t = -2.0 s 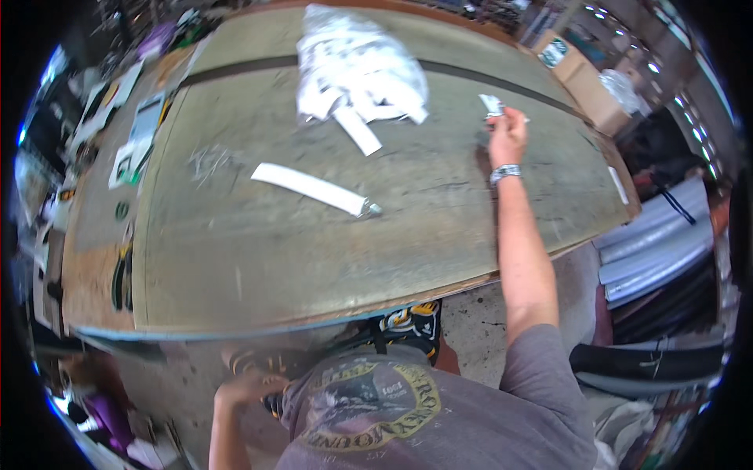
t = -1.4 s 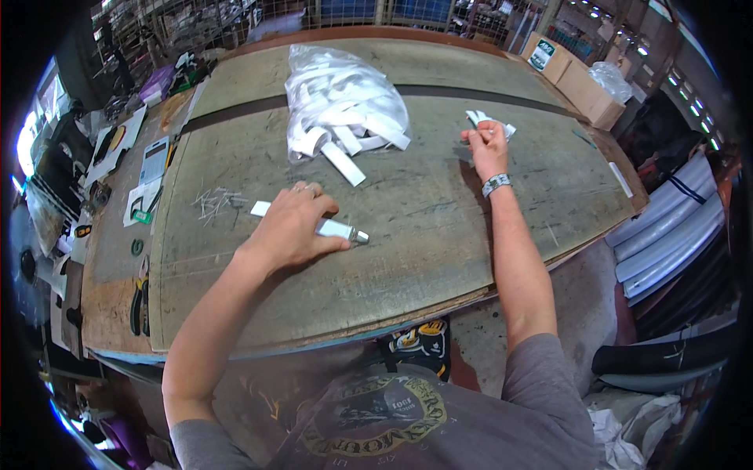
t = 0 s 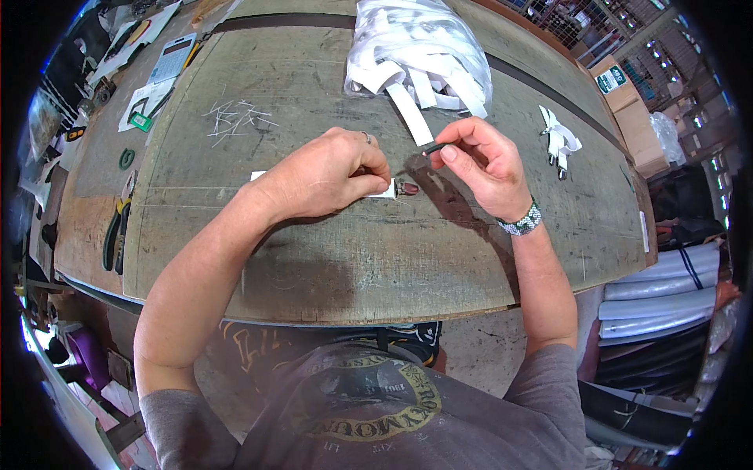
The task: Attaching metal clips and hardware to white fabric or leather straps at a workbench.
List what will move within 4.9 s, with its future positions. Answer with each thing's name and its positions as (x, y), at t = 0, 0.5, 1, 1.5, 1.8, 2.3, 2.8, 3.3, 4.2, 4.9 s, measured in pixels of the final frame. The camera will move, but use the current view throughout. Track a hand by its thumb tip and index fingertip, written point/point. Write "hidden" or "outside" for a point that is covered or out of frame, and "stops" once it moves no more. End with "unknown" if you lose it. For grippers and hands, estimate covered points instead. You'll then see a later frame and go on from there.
small black thread snips: (437, 148) (430, 166) (425, 181) (416, 187) (413, 189) (413, 190) (413, 189) (415, 186) (484, 109) (450, 126)
left hand: (383, 189)/(380, 179) (387, 205)/(389, 193) (393, 193)/(390, 186) stops
right hand: (445, 151)/(440, 143) (433, 170)/(428, 163) (428, 184)/(422, 175) (420, 191)/(414, 183) (417, 193)/(412, 185) (416, 194)/(410, 186) (415, 194)/(410, 185) (421, 188)/(415, 180) (488, 114)/(485, 108) (458, 129)/(453, 122)

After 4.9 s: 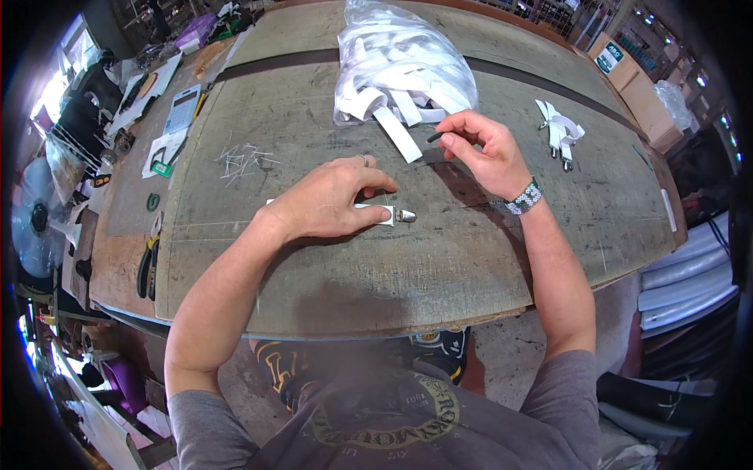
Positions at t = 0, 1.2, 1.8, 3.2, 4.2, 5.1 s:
white strap with metal clip: (344, 211) (356, 221) (354, 225) hidden hidden (357, 225)
small black thread snips: (438, 136) (416, 185) (438, 157) (413, 197) stops
left hand: (382, 209)/(389, 190) (390, 191)/(383, 188) (395, 208)/(395, 199) unknown
right hand: (445, 138)/(441, 132) (420, 185)/(416, 180) (447, 159)/(441, 153) (417, 199)/(409, 192) stops

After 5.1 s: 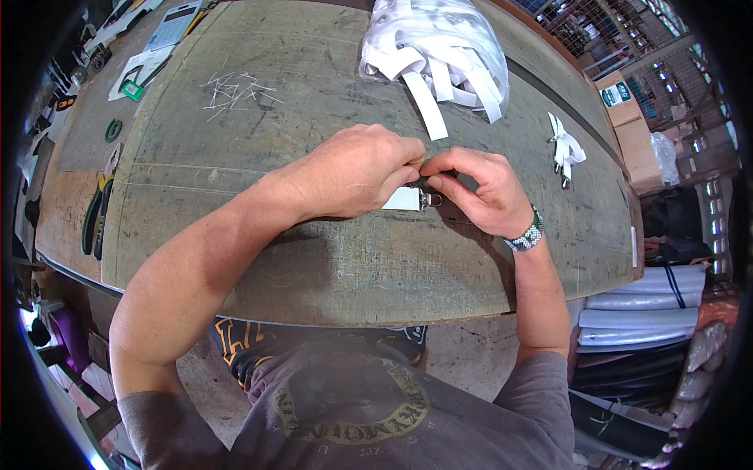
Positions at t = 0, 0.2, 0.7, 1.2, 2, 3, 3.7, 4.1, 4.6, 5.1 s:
white strap with metal clip: (353, 196) (352, 196) (343, 192) (360, 188) (372, 181) (340, 188) (338, 193) stops
small black thread snips: (429, 179) (430, 179) (470, 126) (608, 130) hidden (592, 158) (436, 175) (426, 180) stops
left hand: (414, 175)/(403, 167) (413, 174)/(403, 168) (304, 69)/(301, 63) (385, 200)/(377, 173) (393, 206)/(392, 191) (402, 221)/(400, 193) (404, 180)/(395, 175) (403, 176)/(395, 172) stops
right hand: (432, 183)/(428, 172) (432, 182)/(428, 171) (478, 131)/(471, 123) (603, 145)/(606, 140) (592, 294)/(593, 294) (608, 180)/(604, 162) (440, 176)/(431, 170) (429, 184)/(423, 177) stops

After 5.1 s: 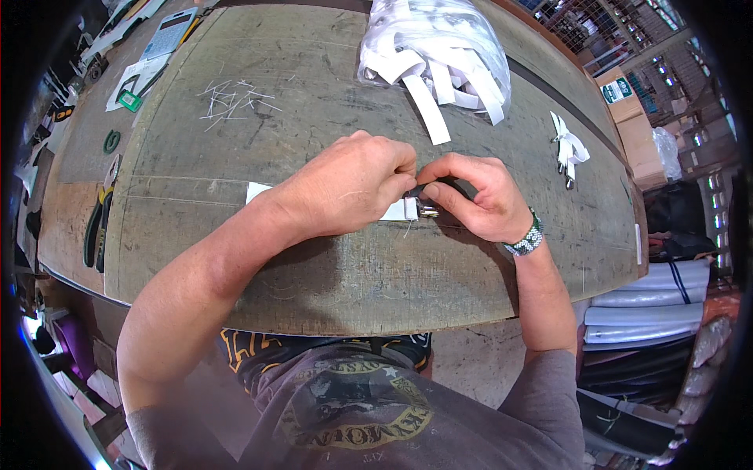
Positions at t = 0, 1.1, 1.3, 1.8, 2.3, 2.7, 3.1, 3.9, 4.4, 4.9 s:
small black thread snips: (424, 188) (431, 178) (436, 175) (430, 179) (426, 179) (425, 180) (424, 180) (424, 178) (431, 169) (460, 139)
left hand: (406, 181)/(391, 178) (294, 71)/(284, 70) (300, 91)/(272, 80) (381, 215)/(379, 185) (382, 210)/(378, 191) (382, 204)/(376, 189) (383, 204)/(373, 189) (381, 203)/(374, 189) (380, 204)/(375, 187) (403, 213)/(407, 202)
right hand: (428, 192)/(426, 185) (439, 182)/(431, 175) (442, 179)/(434, 172) (434, 183)/(429, 178) (433, 182)/(425, 176) (432, 183)/(423, 178) (430, 183)/(423, 177) (430, 183)/(423, 176) (438, 176)/(430, 168) (467, 145)/(461, 137)

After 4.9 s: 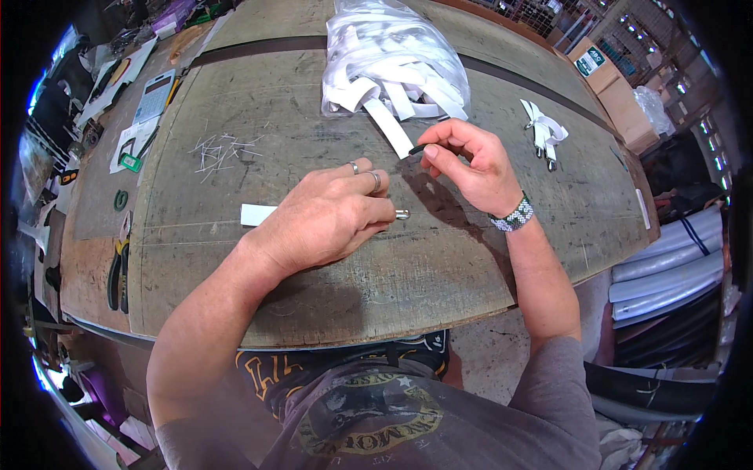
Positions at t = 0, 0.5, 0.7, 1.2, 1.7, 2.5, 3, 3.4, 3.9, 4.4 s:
white strap with metal clip: (324, 215) (326, 208) (326, 208) (323, 208) (324, 208) (328, 215) (322, 215) (314, 207) (486, 99) (551, 142)
small black thread snips: (421, 148) (413, 184) (406, 189) (398, 193) (398, 191) (397, 192) (431, 136) (431, 109) (403, 119) hidden
left hand: (379, 226)/(381, 215) (381, 200)/(379, 194) (381, 197)/(379, 191) (382, 190)/(377, 187) (382, 189)/(376, 190) (379, 188)/(371, 191) (216, 133)/(215, 121) (371, 227)/(367, 205) (518, 94)/(527, 97) (524, 82)/(521, 68)
right hand: (428, 152)/(422, 146) (422, 184)/(414, 178) (413, 191)/(407, 184) (407, 193)/(399, 187) (404, 191)/(397, 187) (404, 192)/(398, 187) (439, 139)/(432, 134) (442, 119)/(435, 116) (412, 131)/(409, 123) (386, 135)/(384, 131)

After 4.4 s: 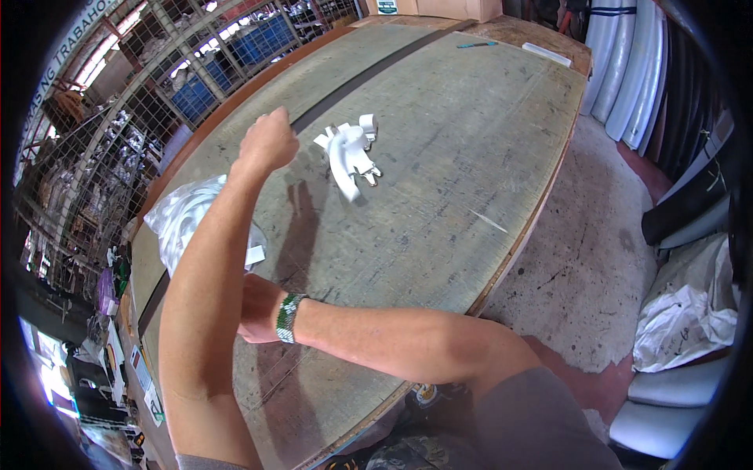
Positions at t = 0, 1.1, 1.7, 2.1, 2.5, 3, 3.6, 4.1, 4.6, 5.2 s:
small black thread snips: hidden (230, 285) (249, 255) (250, 242) (248, 241) (245, 223) (237, 226) (242, 228) (247, 205) (233, 329)
white strap with metal clip: (228, 314) (228, 314) (231, 315) (195, 324) (139, 300) (244, 387) (241, 365) (249, 354) (287, 392) (268, 374)
left hand: (287, 136)/(279, 124) (214, 325)/(209, 317) (223, 326)/(214, 304) (204, 320)/(200, 315) (121, 297)/(133, 294) (234, 355)/(230, 347) (210, 321)/(208, 314) (287, 393)/(264, 385) (252, 399)/(251, 400) (270, 404)/(253, 387)
right hand: (232, 318)/(229, 316) (237, 286)/(235, 282) (250, 255)/(249, 250) (251, 243)/(248, 238) (248, 243)/(248, 235) (244, 224)/(243, 217) (240, 226)/(238, 220) (242, 231)/(241, 224) (249, 208)/(248, 202) (232, 326)/(232, 326)

